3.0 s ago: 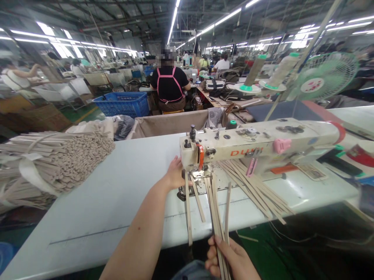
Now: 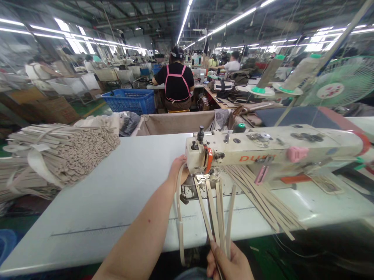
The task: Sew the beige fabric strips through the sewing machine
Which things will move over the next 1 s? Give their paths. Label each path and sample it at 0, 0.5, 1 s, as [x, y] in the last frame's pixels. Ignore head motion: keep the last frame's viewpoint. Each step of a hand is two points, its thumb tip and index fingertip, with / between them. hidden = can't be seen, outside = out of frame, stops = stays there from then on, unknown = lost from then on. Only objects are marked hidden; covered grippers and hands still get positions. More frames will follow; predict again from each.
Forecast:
right hand: [212, 238]/[210, 255] [212, 236]/[211, 252] [217, 239]/[210, 245]

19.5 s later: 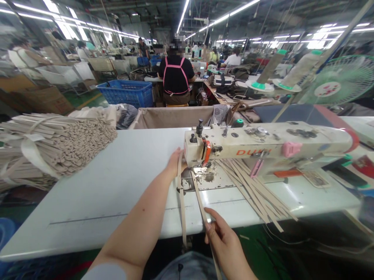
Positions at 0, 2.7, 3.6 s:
bunch of beige fabric strips: [251, 187] [248, 183] [227, 220]
left hand: [192, 162]/[192, 153] [190, 172]/[191, 155] unknown
right hand: [206, 219]/[204, 210] [244, 189]/[243, 191] [220, 231]/[221, 246]

